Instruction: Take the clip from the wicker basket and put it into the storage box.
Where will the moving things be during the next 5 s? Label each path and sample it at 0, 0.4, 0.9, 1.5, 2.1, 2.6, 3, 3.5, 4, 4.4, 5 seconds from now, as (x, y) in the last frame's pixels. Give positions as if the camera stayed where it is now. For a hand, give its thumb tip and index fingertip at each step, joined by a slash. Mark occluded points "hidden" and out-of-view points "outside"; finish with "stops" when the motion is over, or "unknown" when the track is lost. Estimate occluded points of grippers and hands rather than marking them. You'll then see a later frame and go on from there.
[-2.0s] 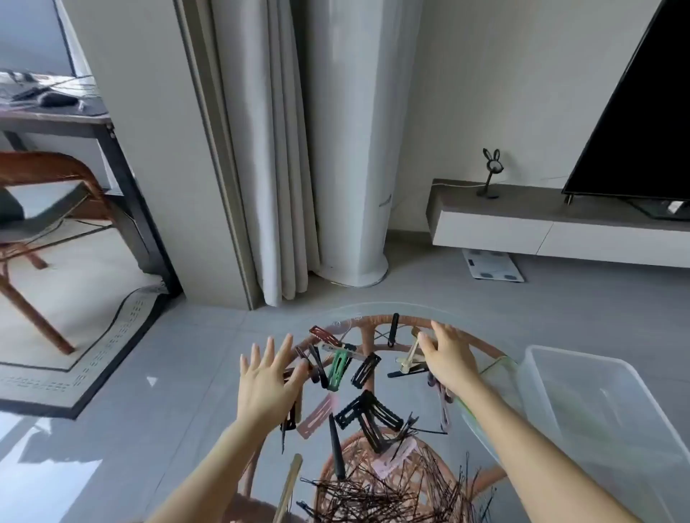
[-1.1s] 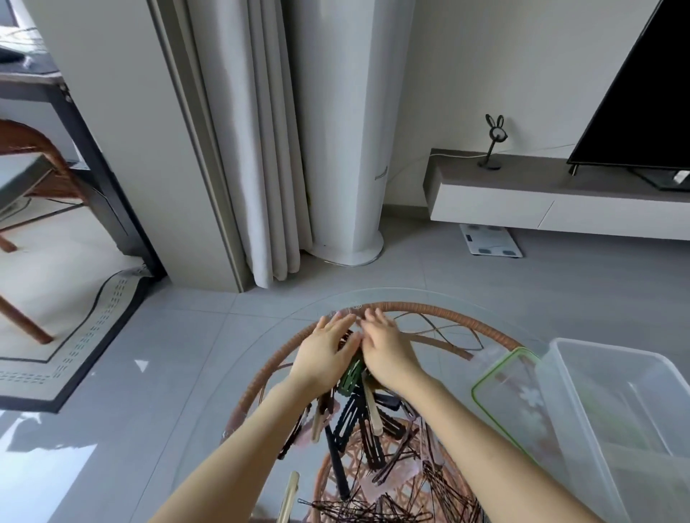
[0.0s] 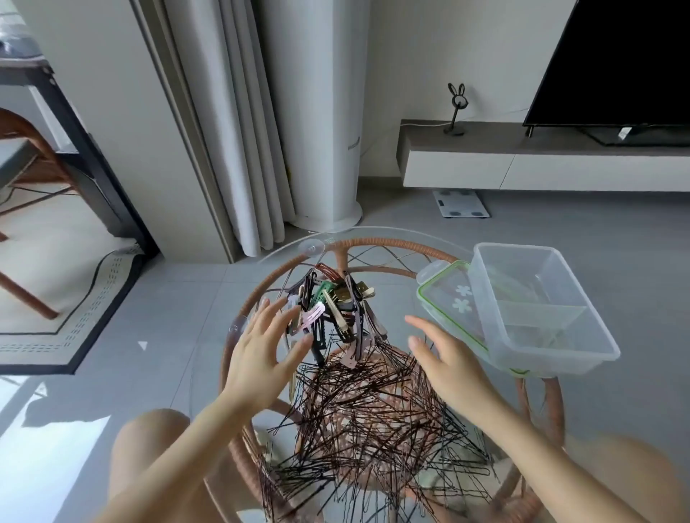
clear plastic storage box: (536, 310) (536, 310) (536, 310) (536, 310) (536, 310) (536, 310) (536, 310) (536, 310) (543, 309) (493, 294) (489, 294)
clear lid with green seal: (471, 307) (471, 307) (471, 307) (471, 307) (471, 307) (471, 307) (471, 307) (471, 307) (471, 307) (479, 318) (500, 325)
bunch of assorted hair clips: (332, 307) (333, 321) (333, 321) (333, 321) (333, 321) (333, 321) (339, 309) (332, 317) (342, 324) (341, 323) (329, 320)
pink snap clip: (310, 316) (315, 320) (315, 320) (315, 320) (315, 320) (315, 320) (312, 316) (308, 312) (314, 344) stops
pile of black hairpins: (367, 426) (378, 408) (361, 410) (348, 397) (365, 398) (359, 410) stops
left hand: (313, 332)/(303, 301) outside/(386, 434) (413, 487)/(411, 432) (426, 455)/(427, 426) (371, 445)/(353, 374) (333, 339)/(318, 314) (312, 293)/(298, 275) (335, 272)/(331, 267) (334, 274)/(338, 275) (309, 281)/(301, 287) (309, 311)/(299, 311)
right hand: (406, 335)/(399, 310) (434, 445)/(444, 373) (433, 356)/(420, 339) (419, 385)/(400, 368) (400, 427)/(420, 371) (421, 370)/(422, 325) (396, 338)/(385, 314) (331, 281)/(329, 267) (452, 278)/(479, 260) (480, 311)/(478, 312) (336, 305)/(346, 302)

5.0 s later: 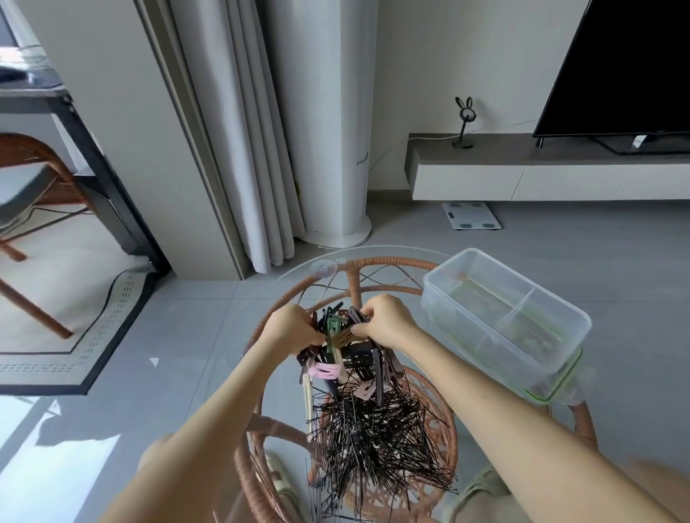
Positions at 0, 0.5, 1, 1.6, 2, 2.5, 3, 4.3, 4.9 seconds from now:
bunch of assorted hair clips: (343, 345) (357, 353) (357, 353) (470, 303) stops
green hair clip: (334, 326) (334, 326) (334, 326) (334, 326) (334, 326) (338, 323) (383, 282) (458, 290) (458, 290)
left hand: (322, 336)/(312, 336) (313, 309)/(312, 294) (422, 260)/(414, 251) (488, 272)/(466, 270) (342, 318)/(328, 302) (320, 357)/(302, 353) (312, 342)/(305, 348) (452, 267)/(448, 266) (387, 282)/(380, 275)
right hand: (350, 329)/(360, 325) (393, 277)/(397, 271) (471, 287)/(492, 287) (524, 263)/(511, 259) (382, 348)/(388, 307) (329, 338)/(336, 313) (372, 299)/(372, 261) (509, 260)/(500, 247) (432, 337)/(430, 313)

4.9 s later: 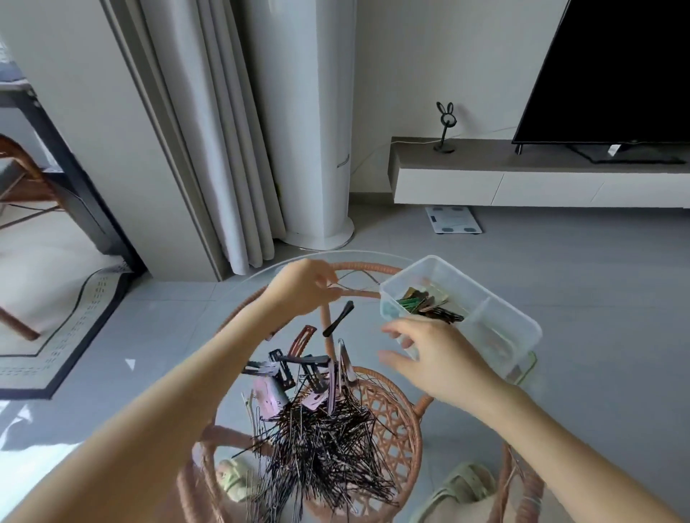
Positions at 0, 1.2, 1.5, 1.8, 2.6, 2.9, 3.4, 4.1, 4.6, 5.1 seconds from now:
left hand: (341, 290)/(336, 283) (282, 316)/(279, 311) (364, 255)/(360, 254) (413, 260)/(409, 260) (287, 329)/(280, 318) (274, 322)/(274, 322) (262, 369)/(263, 357) (360, 285)/(351, 292) (387, 298)/(393, 279) (265, 409)/(284, 367)
right hand: (375, 348)/(379, 322) (371, 299)/(368, 288) (435, 296)/(437, 292) (479, 286)/(461, 282) (343, 314)/(328, 300) (312, 312)/(309, 308) (304, 343)/(301, 334) (429, 298)/(431, 286) (432, 308)/(424, 299) (310, 390)/(324, 360)

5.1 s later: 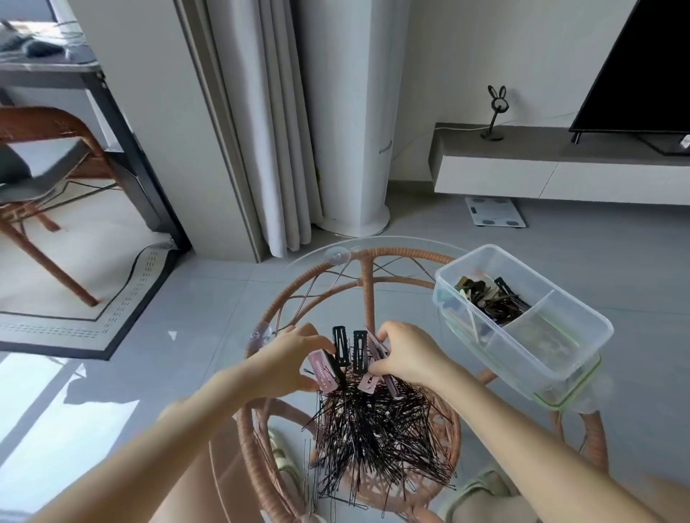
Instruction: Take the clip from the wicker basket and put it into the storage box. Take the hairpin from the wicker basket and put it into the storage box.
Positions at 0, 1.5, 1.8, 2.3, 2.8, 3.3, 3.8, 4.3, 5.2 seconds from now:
pink snap clip: (322, 370) (488, 246) (496, 266) (509, 298) (509, 298) (509, 298) (509, 298) hidden hidden
pale pink snap clip: (370, 381) (370, 381) (370, 381) (370, 381) (385, 383) (403, 369) (436, 342) (510, 270) (513, 314)
left hand: (322, 382)/(338, 345) (474, 257)/(468, 267) (394, 270)/(410, 271) (367, 357)/(346, 330) (372, 352)/(360, 339) (368, 290)/(367, 292) (392, 296)/(388, 297) (459, 255)/(460, 256) (376, 362)/(383, 355)
right hand: (365, 368)/(377, 341) (515, 270)/(513, 284) (477, 287)/(472, 279) (378, 367)/(383, 356) (388, 362)/(387, 352) (418, 353)/(406, 352) (452, 343)/(453, 339) (526, 283)/(527, 276) (360, 490)/(384, 363)

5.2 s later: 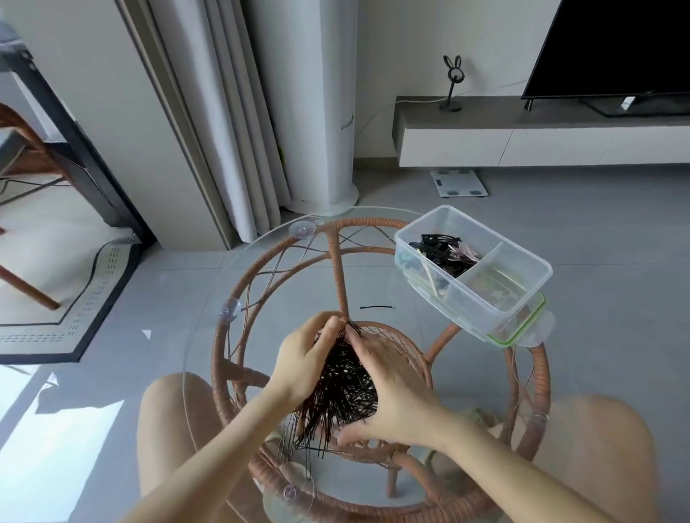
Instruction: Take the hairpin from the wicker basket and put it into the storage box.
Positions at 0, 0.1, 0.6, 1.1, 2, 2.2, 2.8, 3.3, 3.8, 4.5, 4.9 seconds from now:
clear plastic storage box: (472, 270) (472, 270) (472, 270) (459, 275) (445, 273) stops
pile of black hairpins: (337, 386) (338, 373) (347, 382) (347, 382) (343, 374) (344, 367) (344, 372) stops
left hand: (340, 317)/(349, 315) (333, 300)/(341, 301) (337, 303)/(345, 305) (306, 312)/(304, 312) (330, 422)/(337, 349) (317, 386)/(331, 352) (298, 341)/(310, 340) (308, 328)/(320, 327) (369, 291)/(381, 295) (442, 300)/(444, 303) (435, 272)/(456, 274)
right hand: (332, 433)/(348, 319) (336, 405)/(353, 302) (415, 321)/(413, 293) (448, 322)/(445, 323) (359, 413)/(363, 349) (372, 385)/(370, 360) (398, 351)/(399, 350) (457, 261)/(454, 254) (446, 294)/(439, 291) (499, 297)/(489, 296) (527, 321)/(522, 306)

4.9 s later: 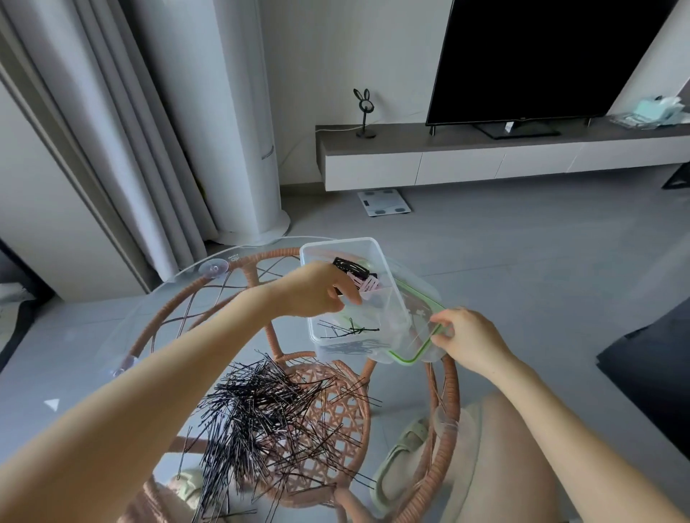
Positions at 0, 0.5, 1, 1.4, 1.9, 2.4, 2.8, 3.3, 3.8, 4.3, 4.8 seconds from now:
pile of black hairpins: (259, 418) (259, 418) (284, 429) (272, 446) (279, 428) (277, 411) (280, 414) (279, 420) stops
left hand: (342, 300)/(363, 299) (247, 361)/(242, 344) (255, 371)/(265, 357) (278, 384)/(292, 367) (276, 475)/(248, 393) (241, 416)/(247, 394) (232, 389)/(237, 376) (237, 353)/(241, 343) (263, 332)/(270, 323) (344, 282)/(349, 284) (359, 320)/(365, 316)
right hand: (435, 334)/(431, 319) (410, 397)/(414, 375) (327, 406)/(320, 375) (289, 422)/(290, 385) (288, 489)/(291, 400) (311, 421)/(297, 402) (324, 390)/(311, 382) (375, 291)/(365, 286) (341, 325)/(331, 326) (398, 288)/(384, 284) (382, 310)/(372, 308)

